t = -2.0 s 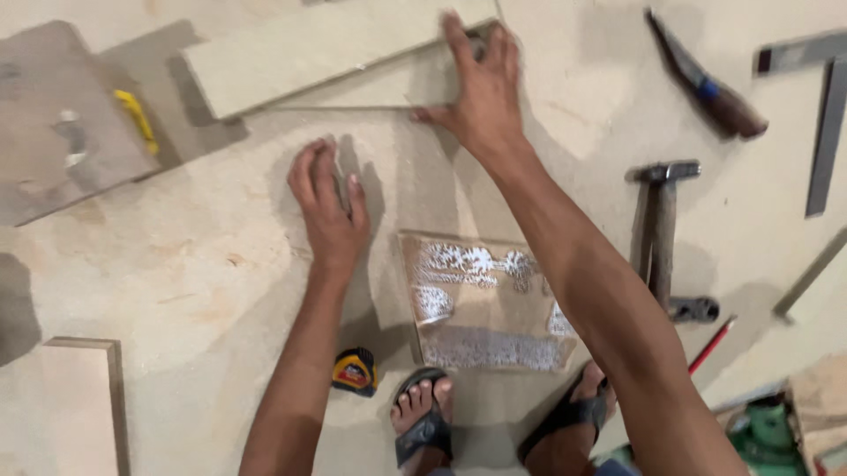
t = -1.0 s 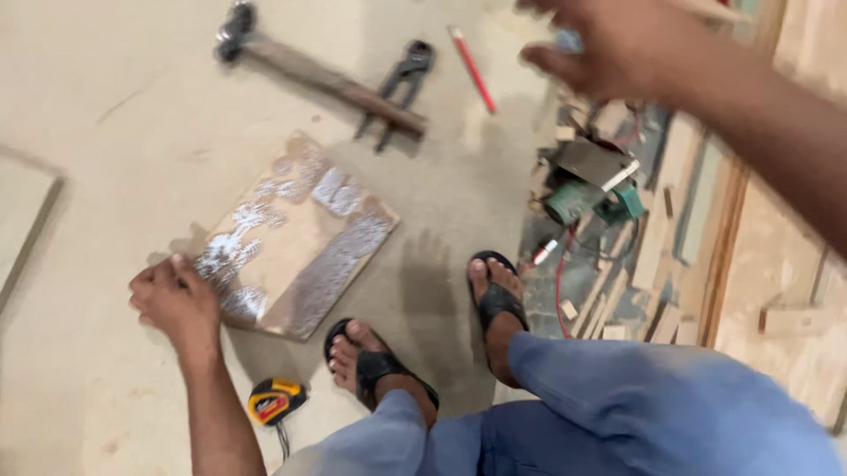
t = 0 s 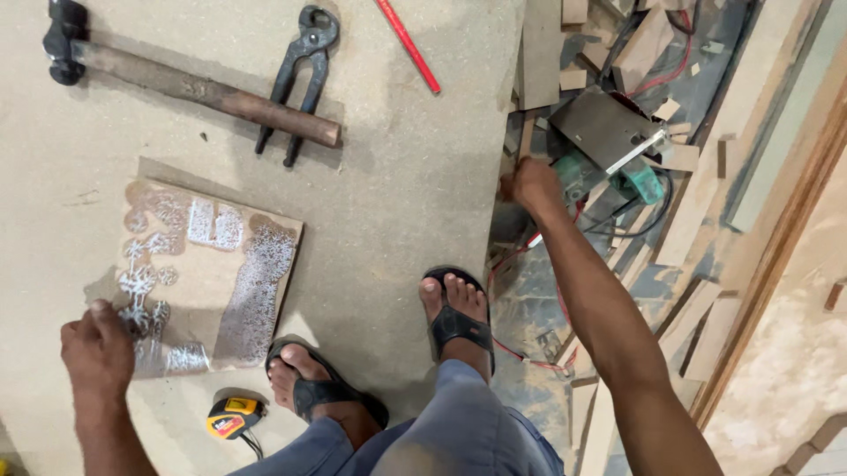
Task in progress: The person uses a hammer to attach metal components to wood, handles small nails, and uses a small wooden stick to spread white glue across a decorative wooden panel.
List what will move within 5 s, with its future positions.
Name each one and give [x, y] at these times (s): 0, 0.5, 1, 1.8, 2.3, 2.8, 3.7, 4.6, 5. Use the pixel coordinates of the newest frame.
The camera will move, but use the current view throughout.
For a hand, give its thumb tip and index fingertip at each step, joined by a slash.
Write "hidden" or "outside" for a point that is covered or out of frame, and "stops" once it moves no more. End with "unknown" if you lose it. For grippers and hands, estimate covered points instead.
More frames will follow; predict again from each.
glue-covered wooden panel: [205, 280] [174, 292] [65, 249] [91, 224] [24, 265] [52, 261] [61, 263] outside outside
thin wooden stick: hidden hidden [520, 166] [512, 238] [524, 213] [636, 231] [228, 137] [154, 214] [8, 268]
left hand: [100, 306]/[109, 322] [82, 316]/[120, 334] [12, 298]/[74, 281] [61, 268]/[110, 250] outside/[45, 287] outside/[50, 272] [28, 262]/[76, 272] [137, 234]/[93, 231] [55, 137]/[45, 173]
right hand: [507, 174]/[526, 163] [537, 126]/[539, 132] [515, 170]/[529, 170] [499, 281]/[495, 270] [490, 307]/[488, 301] [490, 295]/[488, 293] [345, 233]/[347, 223] [237, 202]/[266, 178] [232, 20]/[264, 28]

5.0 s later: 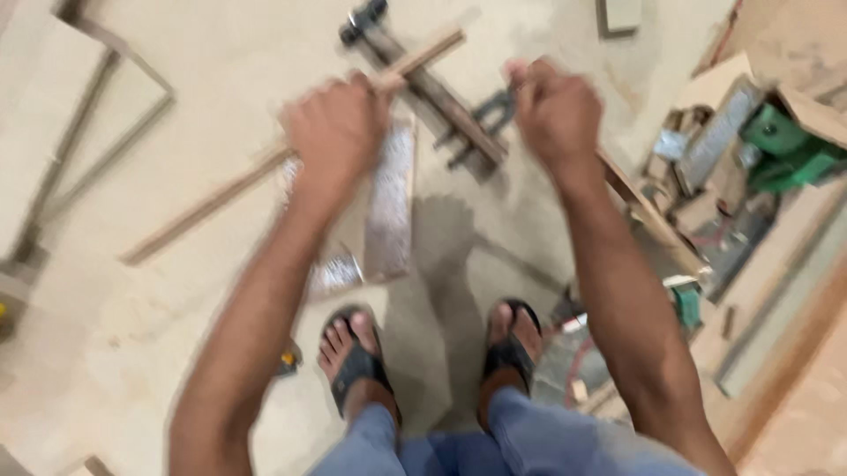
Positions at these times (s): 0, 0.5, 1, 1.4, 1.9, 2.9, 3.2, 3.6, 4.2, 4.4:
glue-covered wooden panel: [371, 212] [371, 212] [371, 212] [371, 212] [371, 212] [371, 212] [315, 152] [317, 162] [311, 168] [304, 157]
thin wooden stick: [294, 148] [325, 142] [398, 137] [338, 140] [358, 125] [445, 89] [443, 100] [433, 105] [391, 162] [409, 115]
long broken wooden strip: [622, 185] [644, 165] [644, 165] [644, 165] hidden hidden hidden hidden hidden hidden
left hand: [400, 79]/[358, 98] [414, 126]/[397, 121] [402, 145]/[368, 135] [408, 104]/[375, 115] [354, 94]/[371, 86] [339, 269]/[300, 211] [339, 288]/[308, 222] [340, 291]/[310, 223] [340, 288]/[309, 220] [330, 267]/[305, 205]
right hand: [537, 62]/[540, 76] [618, 81]/[649, 37] [429, 144]/[460, 134] [460, 93]/[467, 101] [568, 121]/[590, 80] [456, 121]/[457, 98] [451, 120]/[454, 110] [443, 134]/[446, 126] [414, 188]/[411, 177] [429, 147]/[429, 137]

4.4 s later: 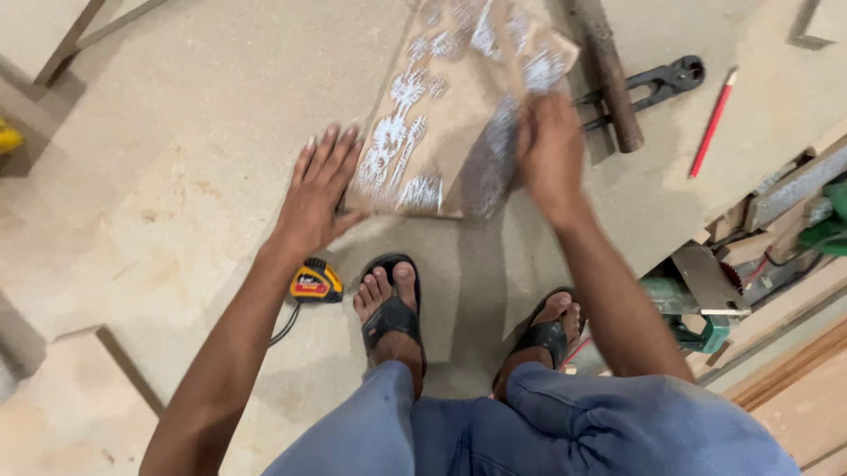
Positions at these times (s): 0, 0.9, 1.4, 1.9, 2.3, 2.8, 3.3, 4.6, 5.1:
glue-covered wooden panel: [457, 112] [447, 72] [430, 61] [436, 61] [432, 69] [438, 66] [445, 37] [447, 54] [456, 63]
thin wooden stick: [513, 73] [456, 61] outside outside [442, 13] [448, 11] [409, 44] [384, 75] [449, 24]
left hand: [365, 218]/[358, 142] [363, 182]/[354, 110] [328, 137]/[307, 102] [334, 136]/[314, 120] [340, 139]/[295, 83] [337, 136]/[320, 121] [340, 135]/[322, 124] [341, 130]/[307, 107] [398, 181]/[378, 143]
right hand: [522, 117]/[527, 106] [490, 90]/[483, 67] outside [495, 15]/outside [461, 46]/[455, 14] [471, 47]/[464, 25] [438, 74]/[429, 49] [415, 103]/[406, 87] [467, 56]/[459, 34]

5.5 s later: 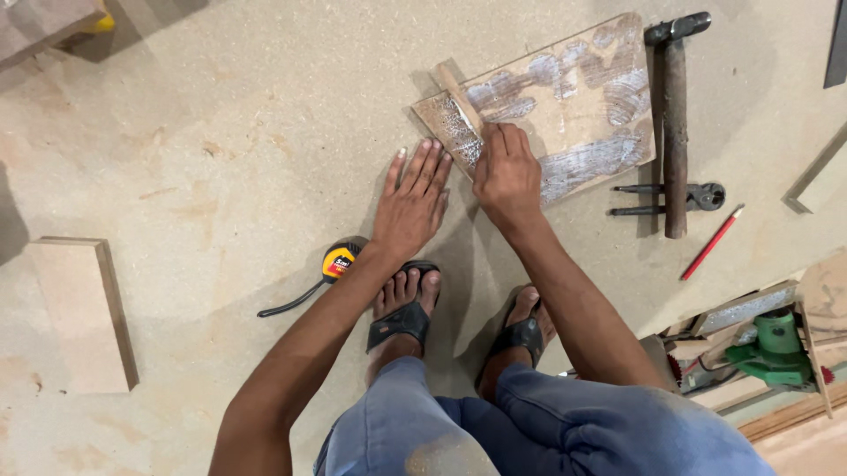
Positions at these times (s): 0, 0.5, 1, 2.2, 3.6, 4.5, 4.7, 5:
thin wooden stick: [474, 119] [459, 133] [510, 109] [463, 152] [454, 88] [481, 166] [486, 184] [496, 206]
left hand: [445, 195]/[445, 155] [423, 189]/[432, 151] [416, 119]/[387, 35] [415, 110]/[358, 35] [436, 49]/[440, 43] [423, 68]/[423, 52] stops
right hand: [488, 149]/[486, 124] [484, 156]/[478, 137] [524, 142]/[523, 122] [484, 170]/[478, 152] [499, 87]/[480, 70] [503, 172]/[488, 155] [505, 192]/[491, 175] [526, 214]/[503, 196]

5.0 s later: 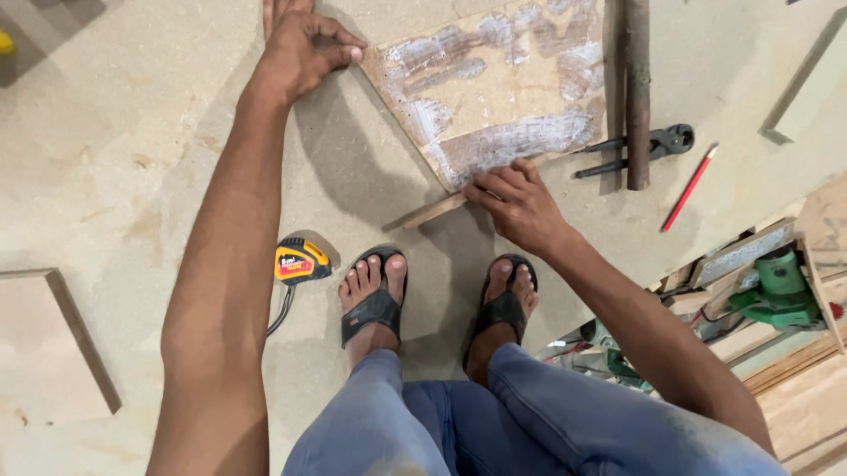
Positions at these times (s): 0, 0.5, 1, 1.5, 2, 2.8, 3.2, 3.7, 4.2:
glue-covered wooden panel: [492, 90] [477, 95] [428, 82] [453, 60] stops
thin wooden stick: [461, 198] [596, 105] [538, 97] [567, 57] [518, 74] [432, 127] [412, 140] [585, 35] [556, 13]
left hand: [360, 63]/[358, 48] [336, 60]/[329, 53] [326, 161]/[256, 46] [391, 154]/[306, 62] [400, 149]/[312, 59] [402, 145]/[315, 54] [394, 138]/[309, 47] [390, 137]/[320, 53] [406, 147]/[343, 75]
right hand: [493, 203]/[466, 188] [589, 141]/[598, 122] [545, 131]/[550, 108] [575, 92]/[578, 76] [529, 111]/[527, 94] [454, 161]/[449, 143] [439, 173]/[432, 157] [594, 63]/[595, 42] [566, 50]/[563, 29]

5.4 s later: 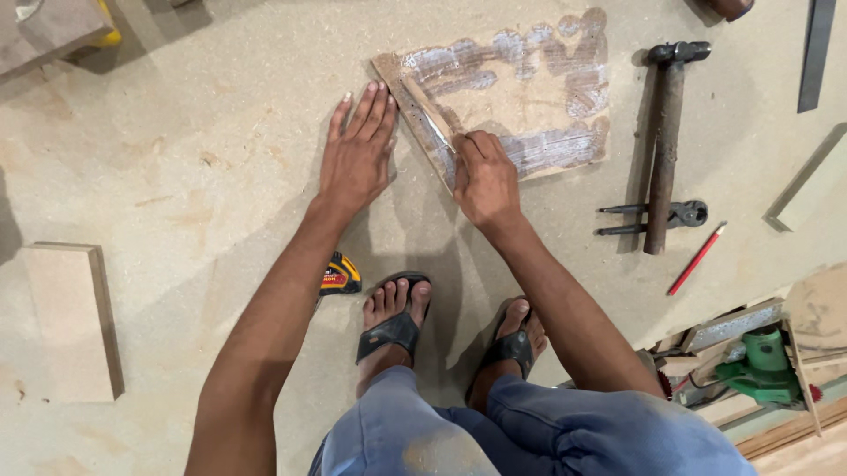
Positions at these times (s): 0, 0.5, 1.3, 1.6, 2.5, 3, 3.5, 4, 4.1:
thin wooden stick: [441, 130] [433, 142] [425, 174] [586, 39] [512, 47] [421, 68] [378, 94] stops
left hand: [389, 143]/[391, 99] [358, 136]/[380, 94] [357, 134]/[383, 92] [380, 138]/[376, 90] [382, 141]/[380, 96] [375, 140]/[381, 91] [332, 143]/[338, 102] [316, 105]/[323, 77] [340, 68]/[344, 46]
right hand: [464, 162]/[455, 141] [460, 166]/[449, 149] [469, 183]/[449, 166] [585, 74]/[587, 57] [522, 82]/[520, 61] [441, 104]/[433, 80] [403, 123]/[390, 99] stops

